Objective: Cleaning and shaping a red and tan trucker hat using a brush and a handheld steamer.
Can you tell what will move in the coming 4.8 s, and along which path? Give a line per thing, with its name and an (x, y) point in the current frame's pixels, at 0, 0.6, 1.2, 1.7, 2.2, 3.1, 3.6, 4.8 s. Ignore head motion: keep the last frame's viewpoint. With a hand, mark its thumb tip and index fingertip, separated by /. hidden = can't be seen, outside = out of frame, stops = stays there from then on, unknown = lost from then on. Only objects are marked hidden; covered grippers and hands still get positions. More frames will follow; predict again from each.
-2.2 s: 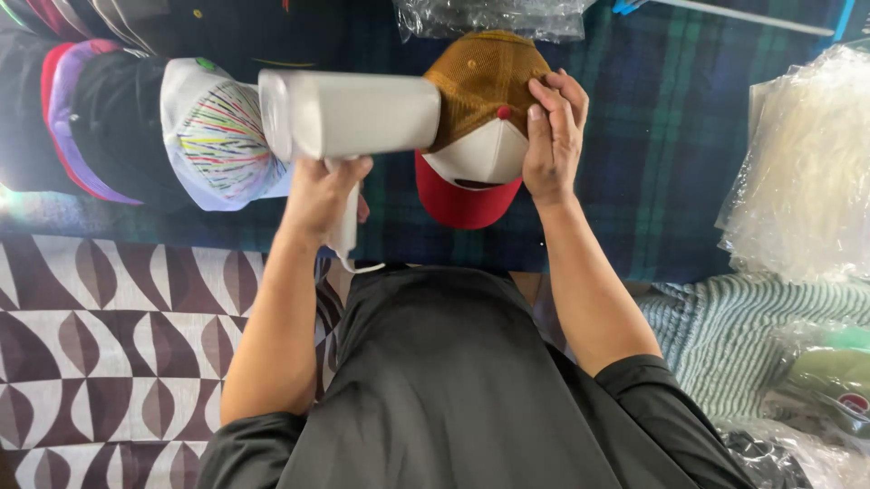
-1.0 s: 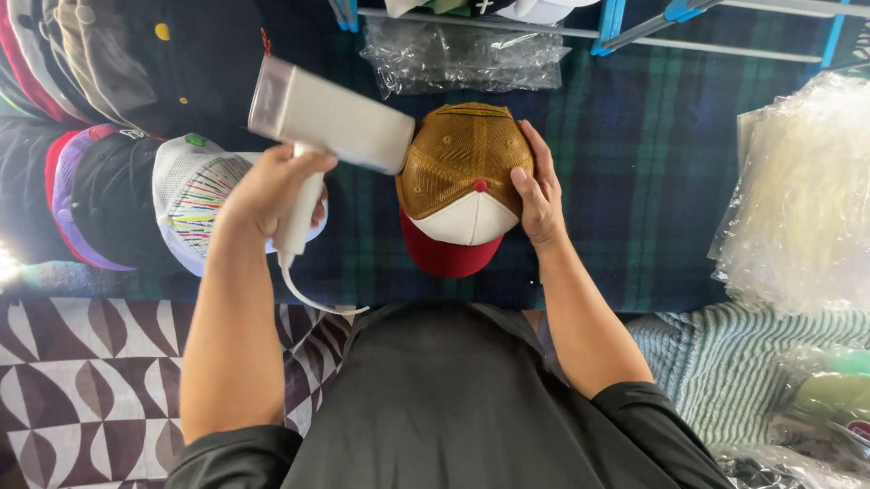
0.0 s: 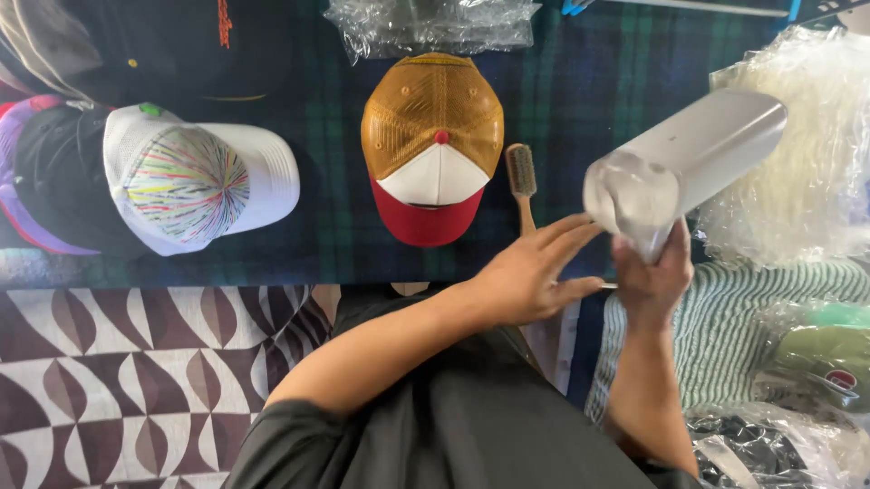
white handheld steamer: (680, 170) (614, 167) stops
red and tan trucker hat: (432, 147) (432, 147) (436, 145) (434, 166) (435, 178) (434, 181) (435, 182) (431, 195)
wooden brush: (522, 183) (522, 183) (522, 183) (522, 183) (521, 173) (430, 54) (449, 41) (462, 85)
left hand: (601, 280)/(601, 222) (356, 230)/(364, 226) (351, 131)/(366, 112) (366, 143)/(377, 119) (375, 223)/(370, 207) (386, 234)/(388, 230) (386, 238)/(388, 233) (387, 242)/(390, 235)
right hand: (612, 234)/(673, 207) (586, 213)/(620, 191) (507, 139)/(500, 111) (516, 154)/(492, 147) (513, 220)/(541, 196) (499, 109)/(483, 88) (501, 99)/(507, 105) (509, 162)/(501, 140)

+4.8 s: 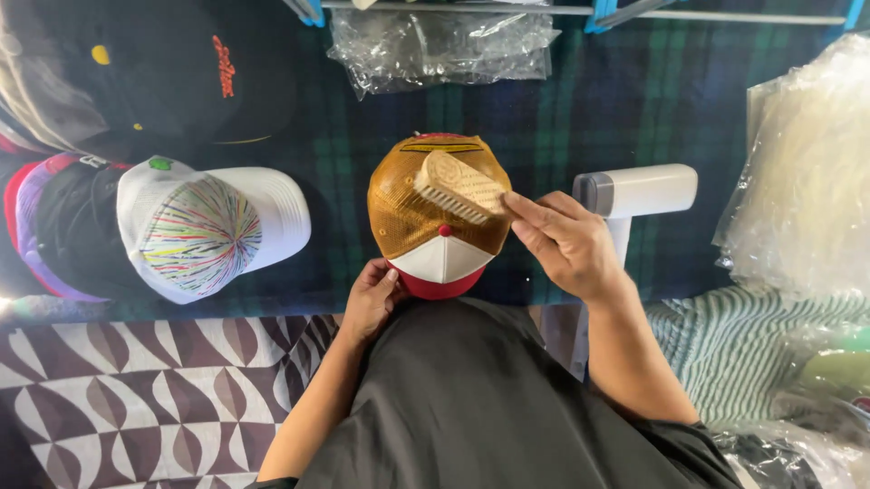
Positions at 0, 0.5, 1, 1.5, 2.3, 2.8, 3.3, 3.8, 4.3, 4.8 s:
red and tan trucker hat: (439, 224) (439, 212) (434, 204) (434, 199) (437, 202) (433, 224) (441, 229) (443, 228) (444, 220) (444, 214)
wooden brush: (462, 189) (514, 156) (536, 214) (515, 246) (547, 199) (511, 262) (439, 232) (450, 174) (369, 187) (338, 208)
left hand: (396, 271)/(398, 263) (394, 267)/(396, 261) (391, 264)/(392, 258) (391, 261)/(393, 255) (393, 262)/(392, 256) (419, 316)/(415, 284) (406, 260)/(404, 213) (420, 178)/(424, 151) (357, 233)/(349, 201) (341, 242)/(337, 219)
right hand: (517, 221)/(509, 198) (541, 178)/(538, 165) (550, 258)/(553, 234) (514, 285)/(524, 256) (557, 233)/(554, 213) (501, 299)/(535, 284) (489, 253)/(494, 237) (493, 245)/(502, 229) (494, 248)/(504, 230) (501, 249)/(521, 212)

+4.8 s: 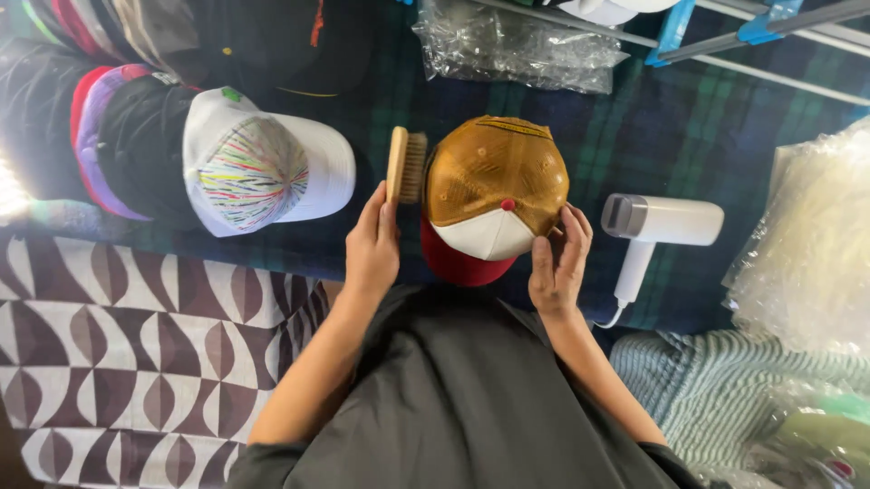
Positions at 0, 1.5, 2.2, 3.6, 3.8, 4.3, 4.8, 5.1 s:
red and tan trucker hat: (492, 200) (491, 202) (494, 207) (512, 199) (512, 199) (482, 199) (480, 189) (488, 185)
wooden brush: (402, 168) (418, 142) (497, 181) (437, 185) (489, 195) (573, 127) (573, 209) (461, 253)
left hand: (389, 207)/(386, 186) (391, 153)/(387, 147) (453, 215)/(456, 178) (464, 236)/(457, 222) (466, 249)/(469, 231) (422, 233)/(412, 218) (420, 234)/(425, 229) (421, 234)/(425, 232)
right hand: (543, 241)/(569, 209) (537, 240)/(566, 210) (539, 237)/(566, 206) (457, 301)/(499, 240) (500, 267)/(514, 223) (600, 165)/(594, 145) (575, 266)/(594, 242) (488, 299)/(486, 277)

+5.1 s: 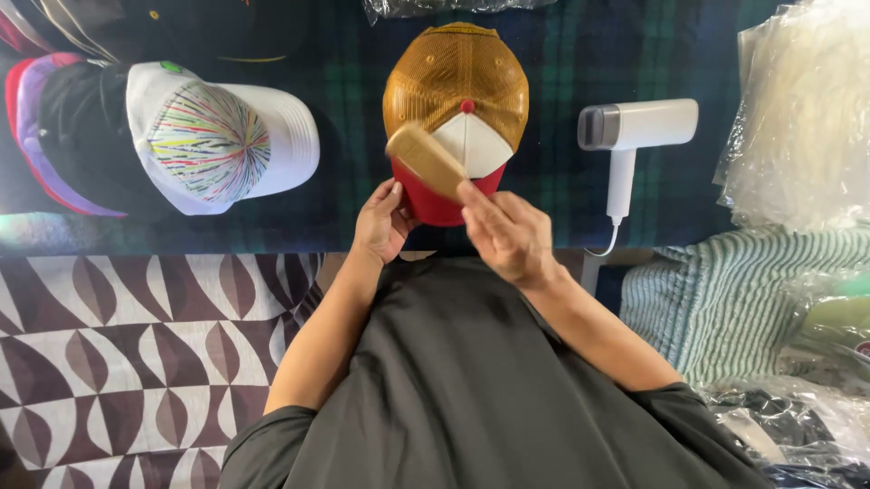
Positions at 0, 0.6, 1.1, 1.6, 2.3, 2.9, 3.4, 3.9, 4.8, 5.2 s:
red and tan trucker hat: (455, 120) (456, 117) (455, 118) (453, 121) (448, 131) (451, 131) (455, 109) (452, 49) (446, 138) (441, 176)
wooden brush: (430, 163) (419, 198) (476, 213) (447, 217) (566, 150) (555, 155) (557, 146) stops
left hand: (399, 185)/(402, 182) (353, 178)/(399, 187) (396, 180)/(401, 184) (393, 188)/(399, 191) (393, 188)/(397, 188) (382, 160)/(383, 148) (388, 78)/(392, 55) (375, 43)/(377, 34) (444, 279)/(435, 223) (374, 210)/(370, 187)
right hand: (470, 213)/(462, 187) (452, 238)/(453, 222) (500, 250)/(500, 230) (491, 245)/(483, 231) (569, 172)/(562, 175) (556, 170)/(566, 168) (531, 87)/(515, 71) (534, 46)/(518, 30) (468, 234)/(482, 193) (565, 185)/(578, 183)

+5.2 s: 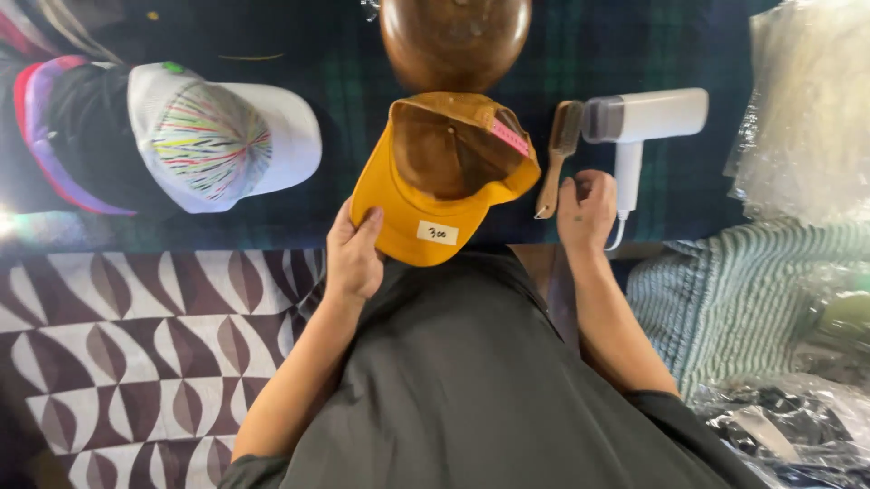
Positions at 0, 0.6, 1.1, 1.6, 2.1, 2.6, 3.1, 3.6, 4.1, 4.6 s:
red and tan trucker hat: (442, 174) (452, 171) (461, 163) (466, 164) (472, 166) (472, 165) (467, 174) (468, 170) (474, 168) (479, 164)
wooden brush: (561, 143) (542, 204) (459, 193) (515, 170) (470, 188) (428, 206) (424, 213) (441, 171) (441, 249) (473, 215)
left hand: (375, 210)/(371, 187) (399, 201)/(395, 180) (411, 204)/(406, 175) (404, 211)/(401, 183) (413, 210)/(396, 170) (418, 226)/(405, 177) (373, 223)/(396, 175) (359, 181)/(408, 174) (397, 180)/(402, 164) (412, 204)/(410, 176)
right hand: (569, 181)/(582, 178) (567, 248)/(571, 221) (484, 233)/(481, 211) (529, 217)/(527, 199) (503, 237)/(504, 208) (466, 252)/(455, 223) (475, 244)/(463, 224) (481, 211)/(475, 196) (496, 275)/(473, 252) (506, 266)/(503, 239)

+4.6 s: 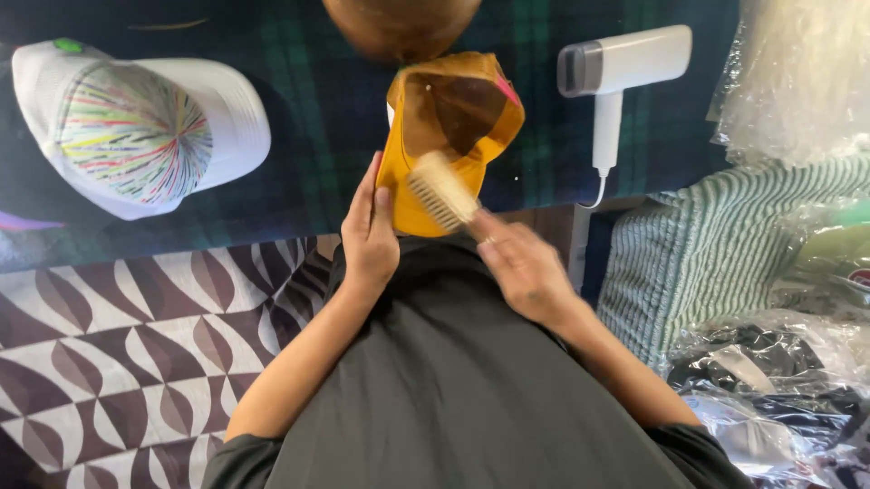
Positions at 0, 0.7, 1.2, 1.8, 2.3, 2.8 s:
red and tan trucker hat: (446, 136) (438, 131) (430, 147) (441, 189) (450, 143) (424, 110)
wooden brush: (444, 192) (456, 156) (436, 168) (541, 94) (573, 39) (484, 140)
left hand: (376, 189)/(370, 156) (372, 199)/(371, 171) (372, 198)/(374, 171) (450, 125)/(416, 129) (403, 191)/(395, 97) (366, 135)/(343, 97)
right hand: (483, 245)/(478, 217) (488, 212)/(490, 182) (469, 214)/(460, 188) (509, 168)/(544, 136) (516, 101)/(540, 96) (523, 213)/(520, 180)

